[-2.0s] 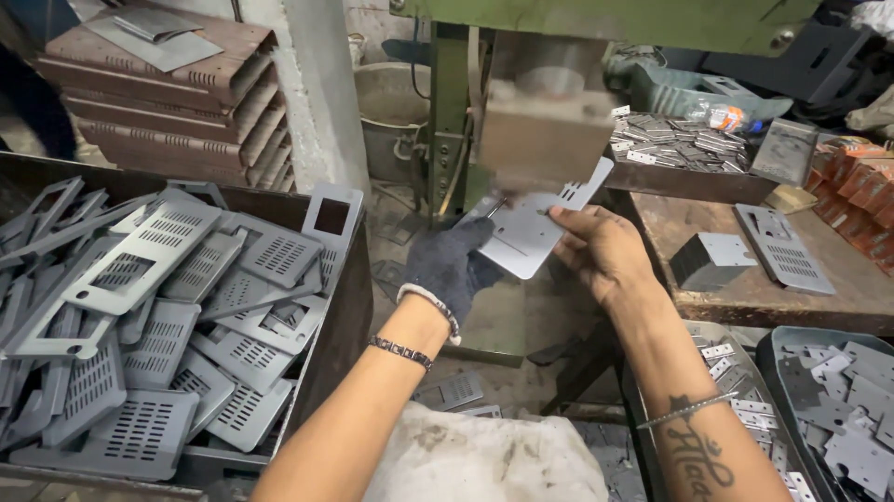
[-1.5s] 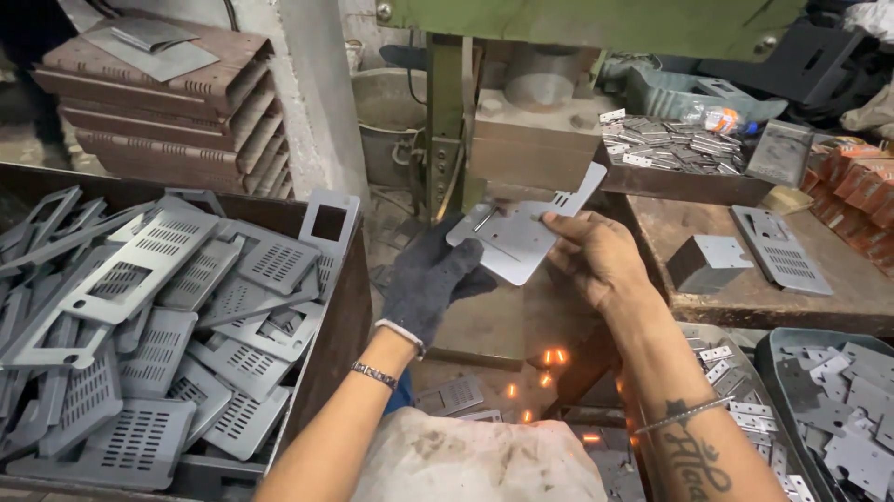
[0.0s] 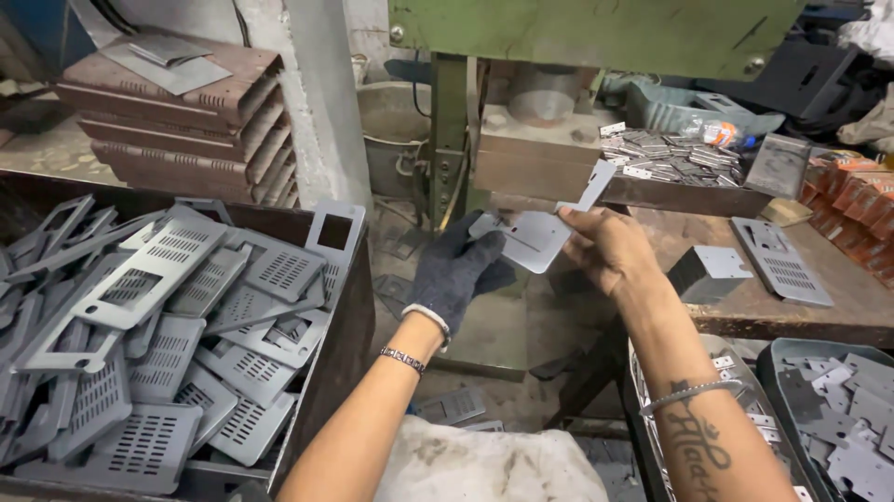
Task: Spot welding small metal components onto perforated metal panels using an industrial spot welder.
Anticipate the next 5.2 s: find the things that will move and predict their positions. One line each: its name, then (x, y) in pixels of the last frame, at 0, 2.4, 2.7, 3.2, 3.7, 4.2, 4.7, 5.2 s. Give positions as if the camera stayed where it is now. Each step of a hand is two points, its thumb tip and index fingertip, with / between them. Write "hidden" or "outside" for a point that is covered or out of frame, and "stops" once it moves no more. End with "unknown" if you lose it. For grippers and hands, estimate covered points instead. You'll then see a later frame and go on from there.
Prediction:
gray slotted panel with hinged cover: (542, 230) (263, 369) stops
gray slotted panel with square cutout: (270, 325) (395, 481) (390, 471) (440, 354) (478, 325) (488, 324) (458, 296) (463, 290)
small steel hinge: hidden hidden (667, 444) (687, 403) (524, 342) (516, 367) (498, 321) (505, 326)
left hand: (495, 239)/(489, 214) outside/(371, 464) (375, 476)/(383, 449) (435, 375)/(447, 355) (479, 367)/(490, 339) (487, 376)/(494, 361) (464, 335)/(463, 301) (452, 324)/(460, 303)
right hand: (567, 210)/(571, 208) (671, 455)/(671, 421) (678, 463)/(662, 422) (679, 374)/(673, 366) (537, 361)/(539, 346) (527, 381)/(527, 366) (549, 344)/(575, 320) (552, 347)/(552, 343)

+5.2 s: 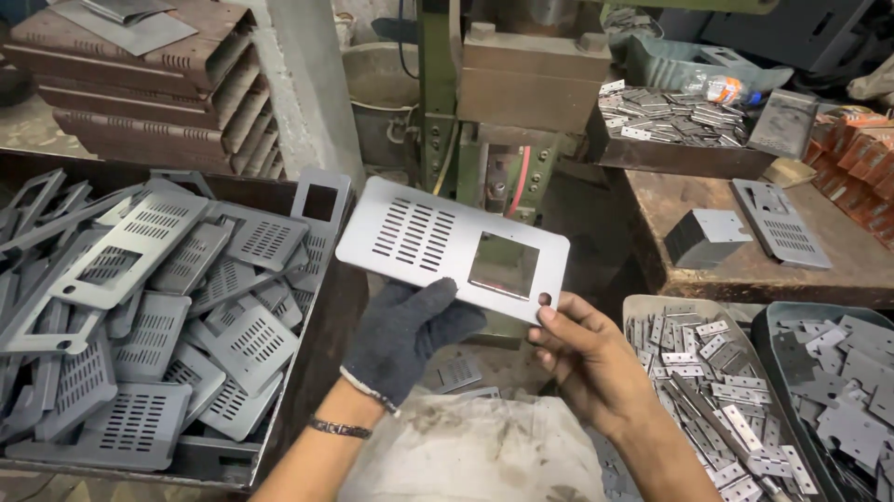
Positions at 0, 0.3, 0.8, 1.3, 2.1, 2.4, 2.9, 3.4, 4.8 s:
gray slotted panel with square cutout: (454, 252) (450, 251) (441, 259) (450, 259) (451, 257) (453, 247) (459, 157) stops
small steel hinge: (499, 290) (496, 289) (483, 285) (496, 291) (501, 287) (503, 275) (503, 173) stops
left hand: (444, 290)/(453, 268) (441, 289)/(450, 265) (453, 286)/(449, 264) (448, 289)/(448, 271) (454, 286)/(450, 267) (453, 273)/(450, 249) (458, 167)/(450, 158) (461, 166)/(449, 155) (428, 164)/(432, 164)
right hand: (547, 311)/(548, 307) (547, 309)/(545, 302) (532, 310)/(527, 299) (550, 304)/(543, 294) (556, 298)/(548, 290) (558, 286)/(553, 281) (556, 182)/(549, 181) (550, 178)/(546, 180) (558, 186)/(558, 188)

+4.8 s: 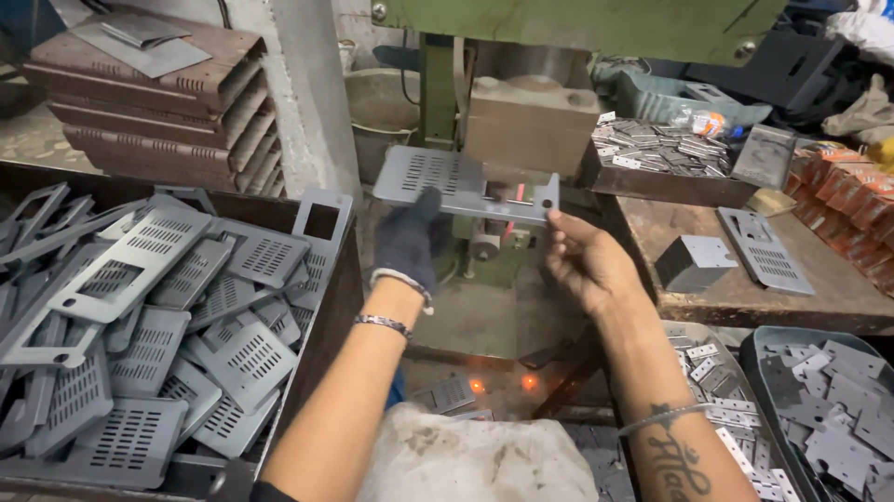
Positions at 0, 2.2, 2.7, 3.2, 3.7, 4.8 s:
gray slotted panel with square cutout: (467, 187) hidden (517, 298) (514, 301) (514, 320) (512, 319)
small steel hinge: (508, 202) hidden (485, 316) (484, 321) (480, 338) (476, 337)
small gray square cover plate: (710, 252) (618, 231) (511, 327) (512, 335) (508, 354) (503, 353)
right hand: (557, 215)/(557, 217) (623, 260)/(660, 235) (524, 367)/(546, 307) (526, 371)/(544, 309) (541, 340)/(538, 333) (536, 342)/(537, 332)

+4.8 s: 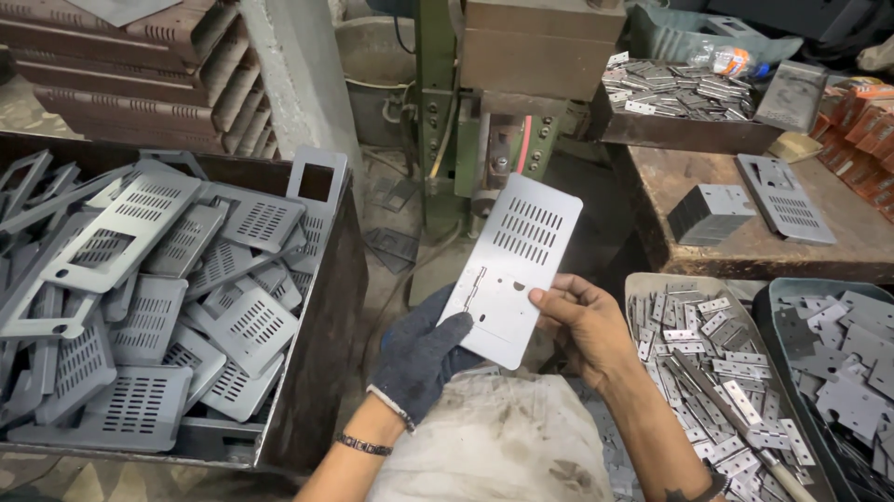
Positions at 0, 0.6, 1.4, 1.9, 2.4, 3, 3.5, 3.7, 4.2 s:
gray slotted panel with square cutout: (511, 271) (528, 262) (519, 167) (518, 165) (514, 168) (518, 164) (518, 168) (522, 158) (520, 160)
small steel hinge: (474, 290) (489, 277) (486, 168) (484, 170) (489, 166) (491, 160) (489, 165) (493, 155) (492, 156)
small gray square cover plate: (501, 303) (517, 293) (519, 182) (517, 183) (523, 180) (524, 173) (524, 175) (528, 167) (527, 164)
left hand: (464, 321)/(473, 287) (474, 306)/(485, 285) (481, 190)/(490, 183) (479, 193)/(488, 187) (484, 187)/(492, 180) (493, 188)/(489, 167) (494, 200)/(493, 176) (501, 192)/(490, 159) (505, 181)/(492, 161)
right hand: (536, 294)/(537, 283) (554, 288)/(557, 278) (556, 167)/(549, 161) (552, 167)/(547, 160) (556, 162)/(550, 158) (560, 154)/(552, 148) (561, 153)/(557, 149) (565, 148)/(561, 141) (566, 136)/(561, 135)

